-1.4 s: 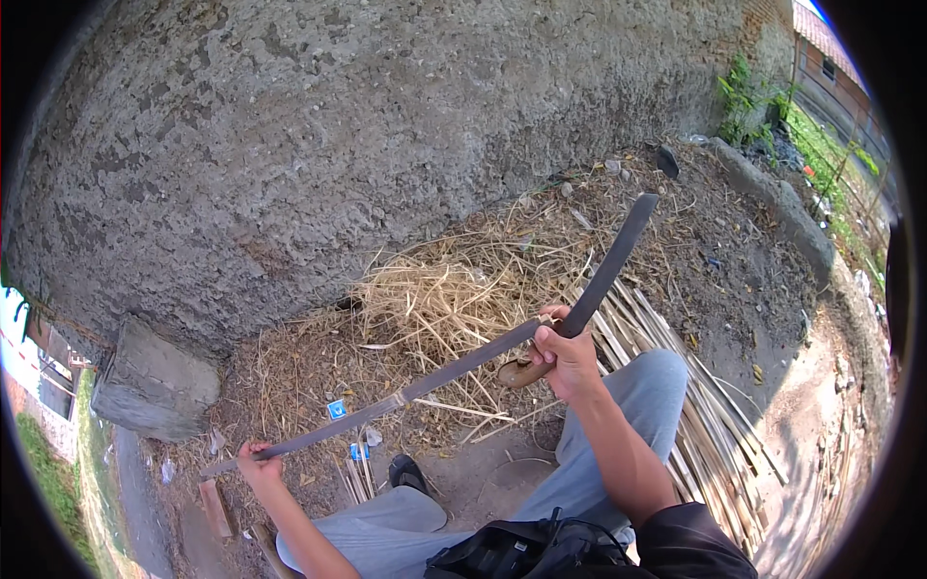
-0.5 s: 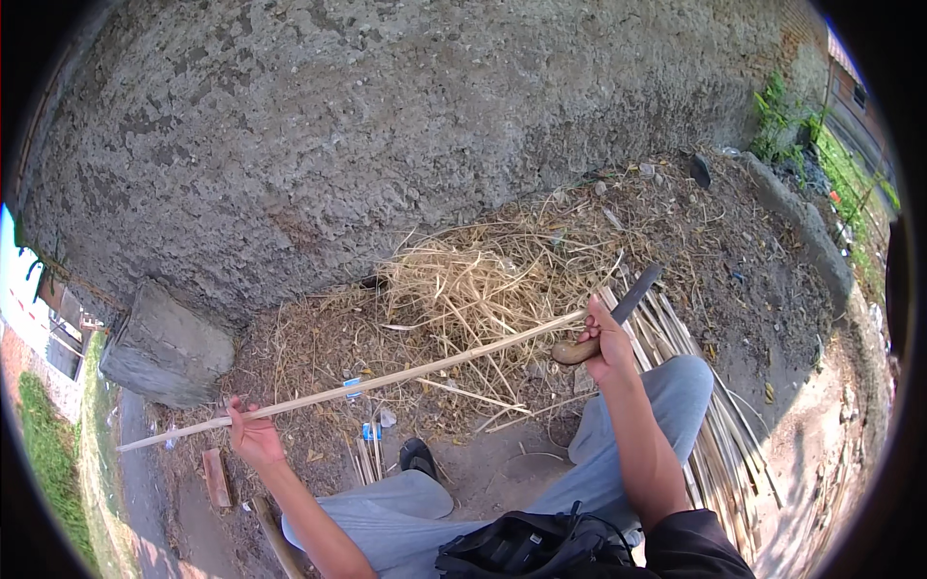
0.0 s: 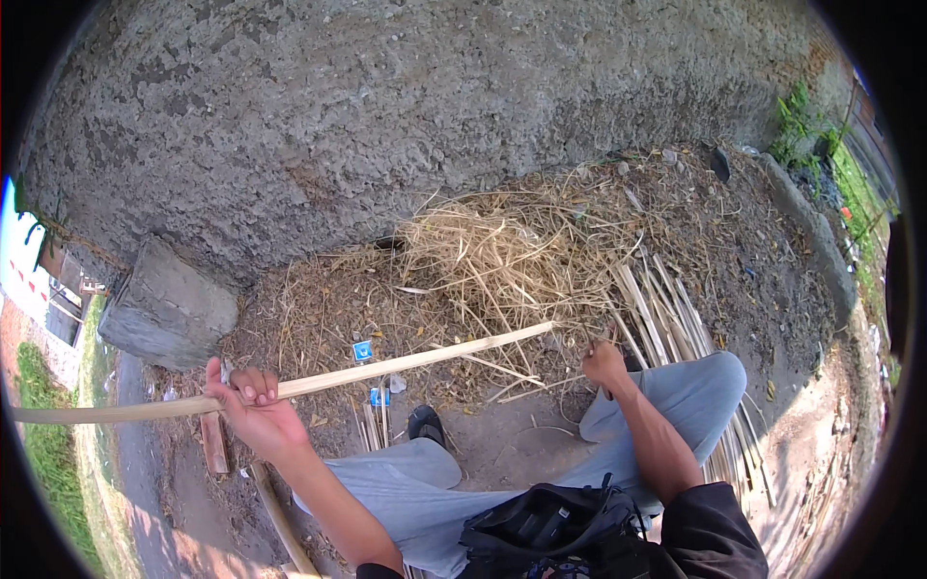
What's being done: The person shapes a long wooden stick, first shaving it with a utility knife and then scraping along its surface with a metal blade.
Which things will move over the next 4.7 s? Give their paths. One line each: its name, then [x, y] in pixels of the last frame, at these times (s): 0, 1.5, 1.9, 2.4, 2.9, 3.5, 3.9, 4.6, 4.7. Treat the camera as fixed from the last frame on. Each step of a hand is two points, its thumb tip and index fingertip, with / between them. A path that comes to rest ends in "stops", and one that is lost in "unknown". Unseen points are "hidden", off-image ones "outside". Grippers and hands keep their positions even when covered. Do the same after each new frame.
long bamboo strip: [311, 384] [263, 251] [319, 209] [349, 202] [335, 190] [332, 187] [311, 212] [297, 235] [297, 236]
machete with wooden handle: [592, 347] [460, 355] [455, 335] [460, 330] [453, 330] [453, 330] [498, 261] [437, 349] [439, 349]
left hand: [204, 390]/[213, 361] [307, 227]/[332, 286] [349, 188]/[363, 252] [379, 201]/[399, 244] [367, 196]/[376, 222] [362, 187]/[372, 213] [342, 203]/[346, 222] [323, 225]/[338, 249] [323, 226]/[337, 249]
right hand: [584, 352]/[588, 352] [484, 402]/[489, 411] [485, 384]/[495, 398] [481, 371]/[486, 399] [473, 363]/[459, 383] [472, 374]/[457, 393] [516, 304]/[480, 324] [459, 376]/[451, 389] [463, 380]/[457, 394]

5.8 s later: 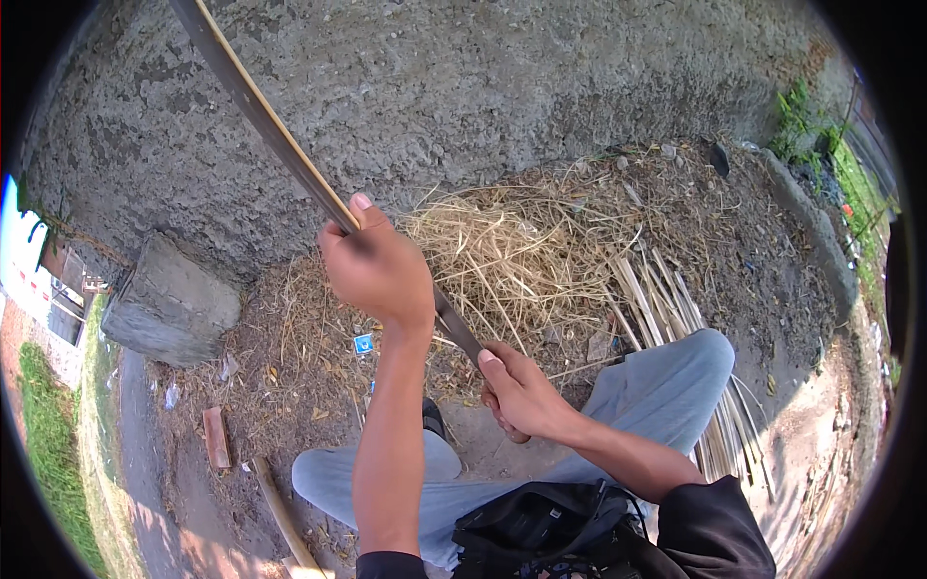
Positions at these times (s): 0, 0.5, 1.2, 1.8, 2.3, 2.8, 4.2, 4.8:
long bamboo strip: [330, 203] [323, 195] [347, 185] [365, 175] [360, 177] [352, 110] [358, 161] [338, 173]
machete with wooden handle: [459, 330] [478, 349] [490, 348] [495, 299] [474, 324] [480, 315] [460, 293] [455, 307]
left hand: [360, 201]/[372, 224] [348, 184]/[356, 205] [373, 175]/[379, 193] [359, 191]/[398, 214] [353, 190]/[390, 209] [379, 104]/[393, 145] [386, 136]/[415, 185] [366, 150]/[383, 205]
right hand: [489, 357]/[473, 366] [533, 393]/[527, 416] [536, 397]/[528, 407] [540, 369]/[520, 386] [520, 376]/[510, 391] [530, 370]/[520, 388] [482, 335]/[477, 357] [481, 342]/[483, 369]

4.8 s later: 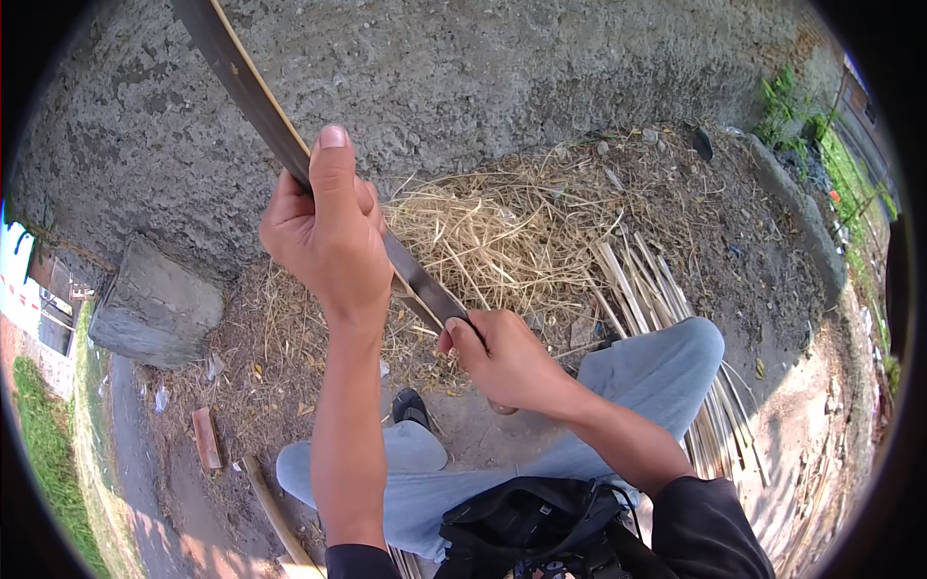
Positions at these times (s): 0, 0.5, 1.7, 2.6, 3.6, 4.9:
long bamboo strip: [297, 159] [283, 176] [272, 181] [323, 282] [269, 330] [269, 310]
machete with wooden handle: [430, 292] [418, 291] [416, 296] [444, 340] [401, 359] [496, 372]
left hand: [323, 135]/[343, 189] [306, 146]/[325, 207] [294, 150]/[318, 217] [220, 207]/[252, 259] [150, 282]/[179, 313] [165, 251]/[189, 289]
right hand: [457, 327]/[460, 355] [446, 334]/[452, 354] [453, 347]/[462, 363] [460, 371]/[467, 379] [435, 390]/[444, 393] [513, 401]/[516, 405]

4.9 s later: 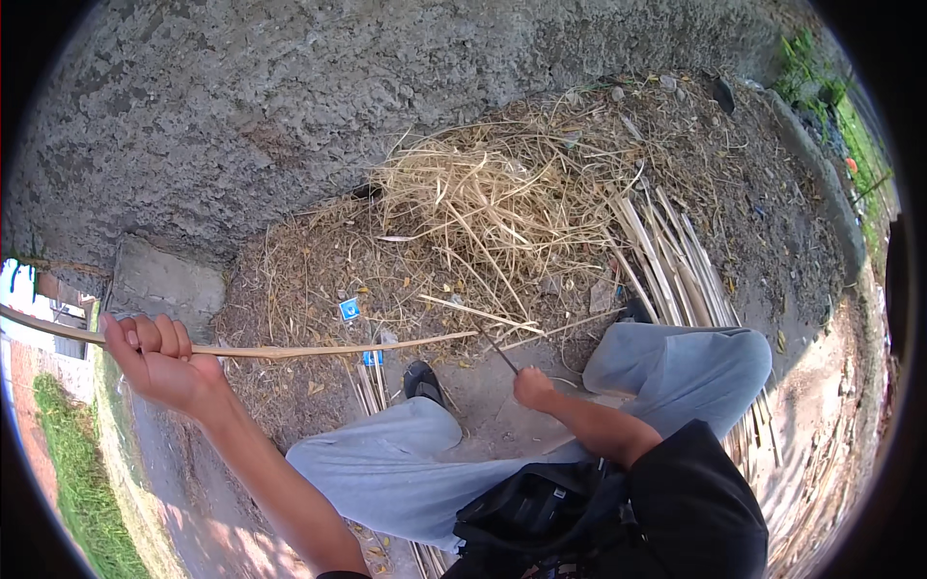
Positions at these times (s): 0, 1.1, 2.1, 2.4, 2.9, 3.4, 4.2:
long bamboo strip: [225, 352] [198, 388] [259, 447] [278, 393] [279, 381] [254, 375] [248, 370]
machete with wooden handle: [497, 349] [513, 359] [415, 344] [388, 341] [374, 325] [390, 337] [427, 344]
left hand: [103, 318]/[136, 351] [80, 365]/[111, 394] [108, 413]/[183, 456] [125, 298]/[197, 395] [130, 272]/[171, 334] [113, 287]/[148, 348] [117, 306]/[144, 347]
right hand: [517, 379]/[521, 382] [531, 381]/[532, 379] [484, 375]/[492, 391] [430, 389]/[439, 391] [417, 380]/[426, 395] [423, 382]/[436, 393] [439, 373]/[452, 385]

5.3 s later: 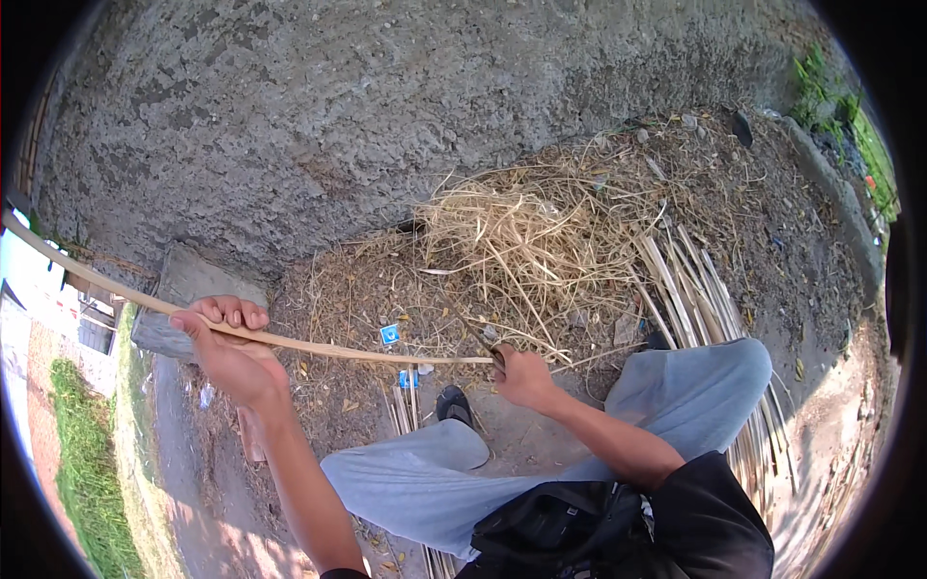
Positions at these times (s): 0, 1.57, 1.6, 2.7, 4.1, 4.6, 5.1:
long bamboo strip: [275, 340] [345, 291] [346, 299] [313, 364] [295, 347] [342, 364] [364, 379]
machete with wooden handle: [477, 336] [510, 352] [510, 350] [455, 264] [501, 296] [393, 305] [433, 361]
left hand: [167, 316]/[214, 319] [274, 200]/[271, 235] [276, 209]/[272, 244] [202, 345]/[216, 369] [192, 309]/[229, 309] [225, 317]/[264, 367] [232, 341]/[283, 399]
right hand: [495, 374]/[502, 352] [534, 374]/[542, 375] [535, 379]/[545, 380] [474, 336]/[488, 350] [521, 352]/[534, 360] [442, 394]/[443, 384] [466, 408]/[480, 414]

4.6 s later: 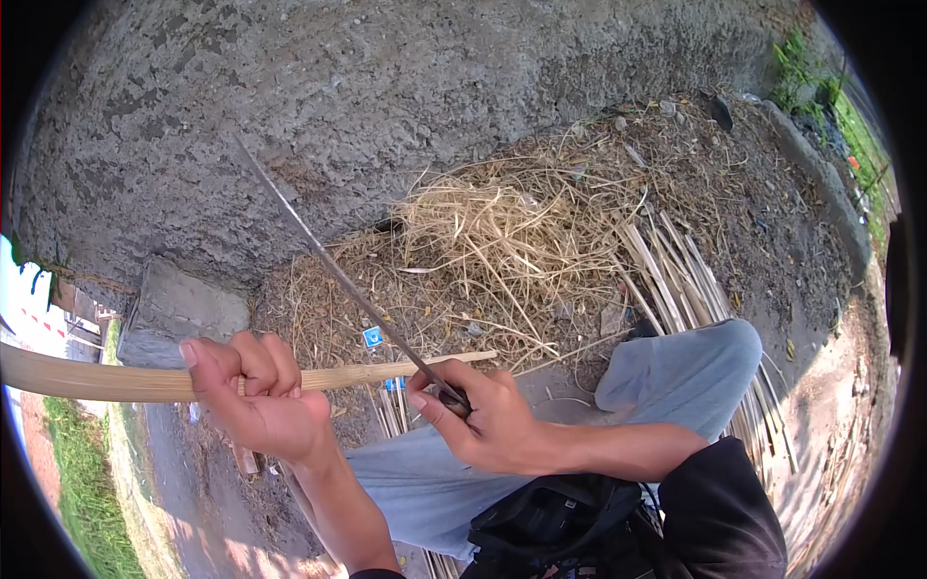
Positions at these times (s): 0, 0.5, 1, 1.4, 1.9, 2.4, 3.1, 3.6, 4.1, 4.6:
long bamboo strip: [316, 379] [339, 394] [311, 379] [323, 381] [313, 386] [297, 395] [314, 389] [296, 398] [294, 389] [286, 387]
machete with wooden handle: [369, 310] [417, 363] [455, 363] [486, 365] [480, 368] [424, 369] [487, 366] [458, 377] [449, 377] [447, 377]
left hand: [190, 338]/[236, 387] [198, 364]/[257, 420] [190, 368]/[219, 403] [195, 391]/[234, 418] [189, 378]/[222, 410] [172, 383]/[206, 421] [194, 376]/[230, 415] [179, 390]/[216, 429] [169, 364]/[212, 412] [171, 357]/[210, 403]
right hand: [426, 401]/[427, 389] [453, 410]/[469, 415] [475, 399]/[484, 401] [500, 392]/[508, 394] [493, 395]/[502, 396] [466, 402]/[473, 401] [502, 390]/[508, 393] [480, 405]/[484, 404] stops

